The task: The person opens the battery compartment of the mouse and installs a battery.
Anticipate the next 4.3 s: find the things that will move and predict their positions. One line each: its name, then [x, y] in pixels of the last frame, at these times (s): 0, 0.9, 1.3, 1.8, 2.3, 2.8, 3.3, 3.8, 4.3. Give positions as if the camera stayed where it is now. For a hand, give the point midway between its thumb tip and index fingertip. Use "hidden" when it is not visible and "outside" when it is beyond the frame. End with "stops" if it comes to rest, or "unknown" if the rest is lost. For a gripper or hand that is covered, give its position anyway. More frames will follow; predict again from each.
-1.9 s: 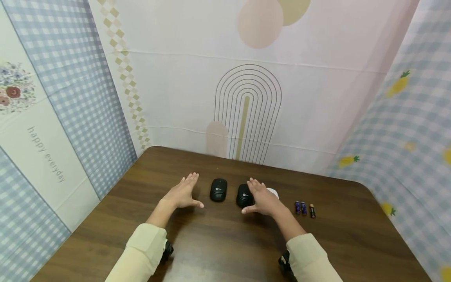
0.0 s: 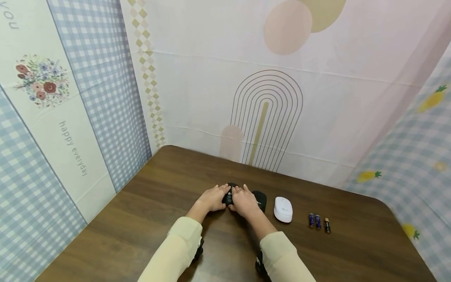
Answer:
black wireless mouse: [230, 194] [230, 191] [233, 186] [238, 187] [248, 198] [249, 212] [249, 221] [250, 222] [251, 218]
left hand: [230, 196] [231, 190] [234, 185] [239, 187] [249, 195] [251, 204] [252, 212] [252, 212] [254, 209]
right hand: [232, 197] [233, 191] [237, 185] [242, 185] [251, 188] [256, 196] [257, 204] [257, 205] [258, 209]

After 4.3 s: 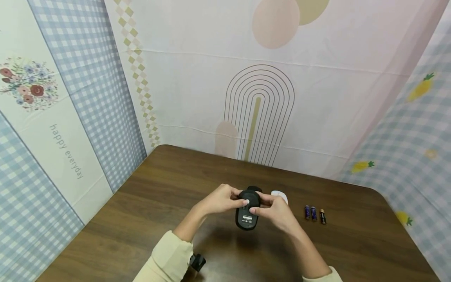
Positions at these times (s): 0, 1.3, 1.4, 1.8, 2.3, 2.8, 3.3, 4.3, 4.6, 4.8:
black battery cover: [250, 197] [253, 196] [253, 195] [253, 194] [253, 192] [254, 190] [255, 189] [258, 187] stops

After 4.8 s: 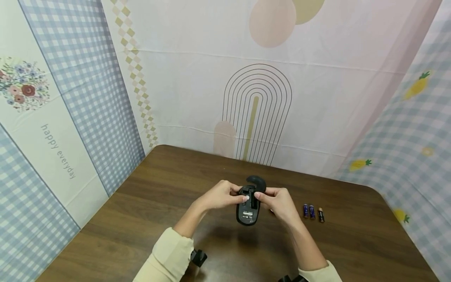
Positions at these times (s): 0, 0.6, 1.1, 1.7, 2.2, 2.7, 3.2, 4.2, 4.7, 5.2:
black wireless mouse: [248, 206] [242, 204] [232, 206] [220, 203] [217, 202] [211, 200] [207, 200] [218, 197] [235, 202] [241, 205]
black battery cover: [258, 183] [266, 183] [265, 198] [238, 203] [230, 205] [229, 204] [227, 204] [232, 202] hidden hidden
left hand: [249, 198] [244, 196] [233, 199] [221, 195] [217, 195] [210, 194] [207, 194] [218, 191] [234, 196] [241, 199]
right hand: [256, 193] [264, 194] [262, 209] [237, 211] [228, 210] [229, 210] [228, 211] [232, 210] [271, 190] [302, 187]

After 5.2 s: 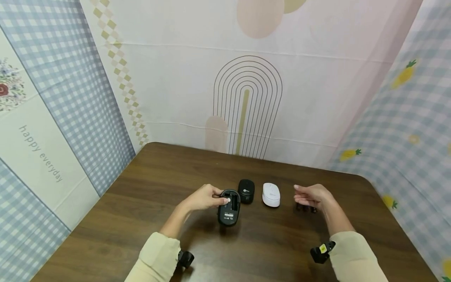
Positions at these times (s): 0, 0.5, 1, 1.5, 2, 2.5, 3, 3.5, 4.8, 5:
blue AA battery: [298, 207] [298, 207] [298, 203] [297, 202] [294, 189] [269, 187] [254, 191] [246, 194] [240, 201] [240, 200]
right hand: [295, 189] [302, 199] [299, 202] [297, 202] [295, 191] [273, 189] [257, 194] [248, 195] [241, 201] [241, 201]

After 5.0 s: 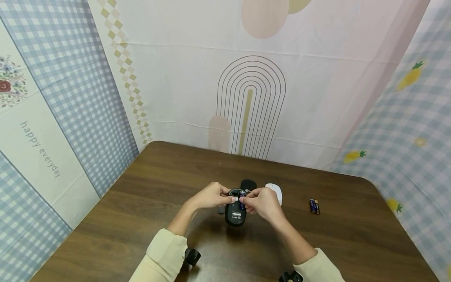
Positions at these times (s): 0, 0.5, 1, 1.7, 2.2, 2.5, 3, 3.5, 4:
right hand: [243, 201] [244, 202] [246, 199] [248, 192] stops

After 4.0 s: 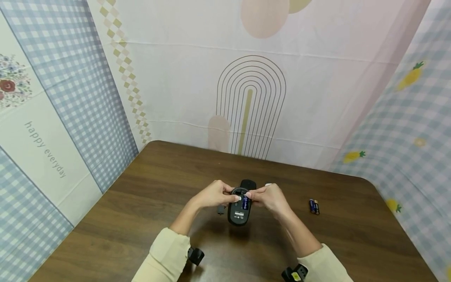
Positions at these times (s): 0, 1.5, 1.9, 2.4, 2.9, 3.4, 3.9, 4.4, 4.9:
black wireless mouse: [239, 208] [237, 208] [231, 207] [220, 204] [205, 201] [198, 203] stops
blue AA battery: [245, 201] [243, 203] [237, 201] [226, 198] [210, 194] [202, 196] [201, 197] [203, 199] [204, 201]
left hand: [241, 199] [238, 199] [231, 198] [220, 195] [205, 193] [197, 194] stops
right hand: [249, 195] [247, 195] [247, 196] [252, 199] [253, 201] [256, 199] [258, 200] stops

